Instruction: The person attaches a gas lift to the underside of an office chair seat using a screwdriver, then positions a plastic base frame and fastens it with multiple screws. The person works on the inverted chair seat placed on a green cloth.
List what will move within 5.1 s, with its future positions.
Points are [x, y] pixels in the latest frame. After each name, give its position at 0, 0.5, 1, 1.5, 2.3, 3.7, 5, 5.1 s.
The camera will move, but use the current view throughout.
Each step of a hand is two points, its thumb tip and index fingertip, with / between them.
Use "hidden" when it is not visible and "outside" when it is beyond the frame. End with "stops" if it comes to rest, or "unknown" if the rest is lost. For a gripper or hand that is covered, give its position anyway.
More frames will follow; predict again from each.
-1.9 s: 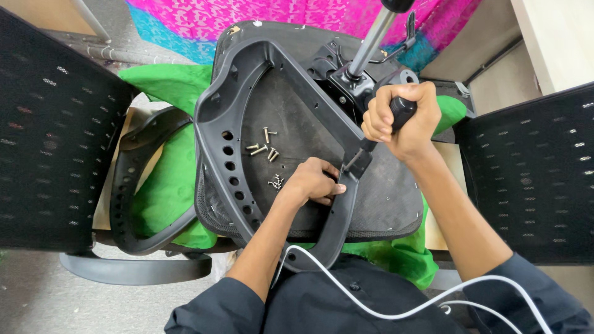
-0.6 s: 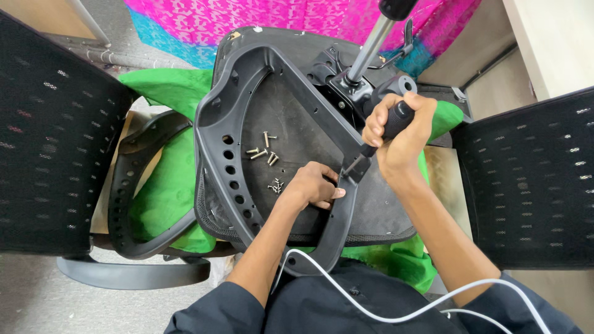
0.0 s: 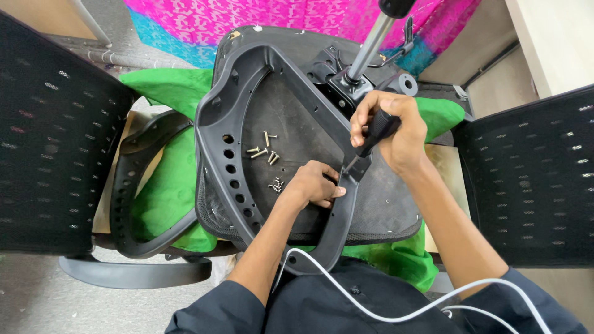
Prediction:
right hand: [390, 104]/[367, 123] [412, 94]/[394, 118] [397, 91]/[379, 119] [407, 90]/[394, 118] [398, 110]/[387, 138] [385, 98]/[361, 120] [381, 113]/[376, 137] [383, 100]/[390, 132]

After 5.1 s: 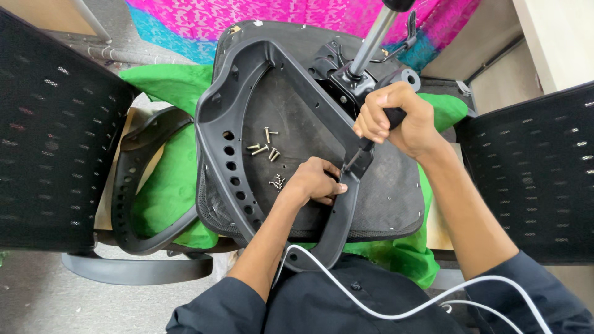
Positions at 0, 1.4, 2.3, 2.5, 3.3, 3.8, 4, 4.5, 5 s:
right hand: [385, 96]/[391, 128] [391, 92]/[377, 111] [392, 106]/[380, 134] [400, 94]/[386, 124] [389, 99]/[370, 115] [391, 102]/[380, 130] [397, 93]/[374, 122] [379, 95]/[366, 96] [381, 142]/[371, 112]

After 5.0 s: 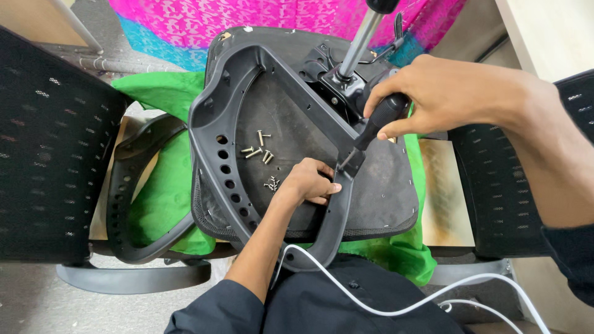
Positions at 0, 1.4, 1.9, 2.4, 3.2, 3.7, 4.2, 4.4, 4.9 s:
right hand: [375, 142]/[365, 112] [379, 131]/[366, 101] [359, 122]/[375, 112] [376, 139]/[360, 111] [357, 128]/[375, 106] [369, 136]/[367, 109] [358, 120]/[395, 115] [359, 121]/[381, 102] [365, 136]/[372, 108]

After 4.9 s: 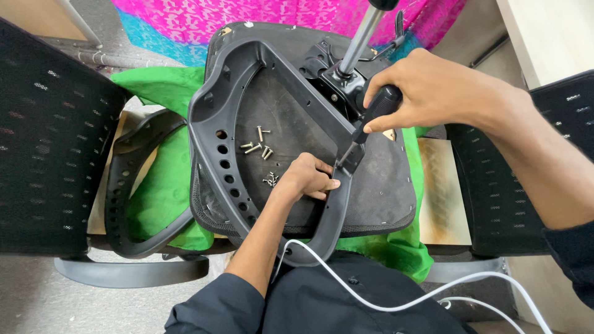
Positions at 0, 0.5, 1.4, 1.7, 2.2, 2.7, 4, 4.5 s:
right hand: [365, 133]/[372, 104] [369, 128]/[389, 108] [367, 126]/[380, 102] [379, 132]/[380, 103] [363, 119]/[388, 94] [375, 133]/[383, 102] [374, 110]/[403, 92] [372, 127]/[380, 104]

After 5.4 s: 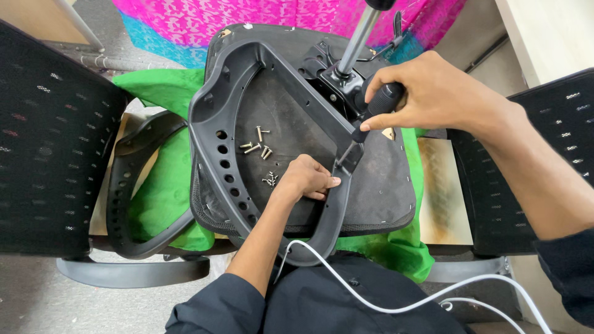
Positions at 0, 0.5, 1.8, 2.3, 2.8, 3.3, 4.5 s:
black-handled screwdriver: [366, 127] [364, 123] [367, 133] [357, 153] [372, 159] [377, 159] [381, 156]
left hand: [338, 180]/[330, 182] [338, 178]/[330, 179] [327, 171]/[317, 169] [278, 176]/[276, 176] [272, 182]/[272, 181] [281, 188]/[270, 169] [295, 147]/[305, 152]
right hand: [369, 128]/[375, 102] [360, 123]/[376, 96] [378, 130]/[383, 125] [375, 153]/[377, 146] [394, 160]/[395, 152] [402, 160]/[402, 152] [415, 155]/[409, 150]

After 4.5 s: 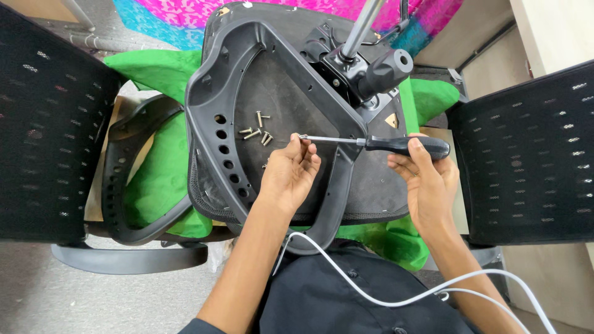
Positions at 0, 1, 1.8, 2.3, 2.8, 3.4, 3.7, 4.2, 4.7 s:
black-handled screwdriver: [382, 144] [380, 146] [407, 140] [392, 143] [383, 140] [379, 141] [377, 141] [376, 145] [371, 143]
small metal screw: [301, 136] [300, 129] [335, 182] [330, 189] stops
left hand: [294, 134]/[304, 139] [292, 133]/[301, 131] [310, 187]/[311, 181] [329, 205]/[321, 198] [330, 201]/[322, 195] [330, 198]/[324, 199] stops
right hand: [418, 144]/[412, 138] [416, 151]/[410, 145] [425, 123]/[428, 116] [400, 131]/[403, 121] [388, 132]/[392, 107] [376, 146]/[390, 119] [373, 153]/[374, 116] [357, 152]/[369, 126] [355, 159]/[367, 137]

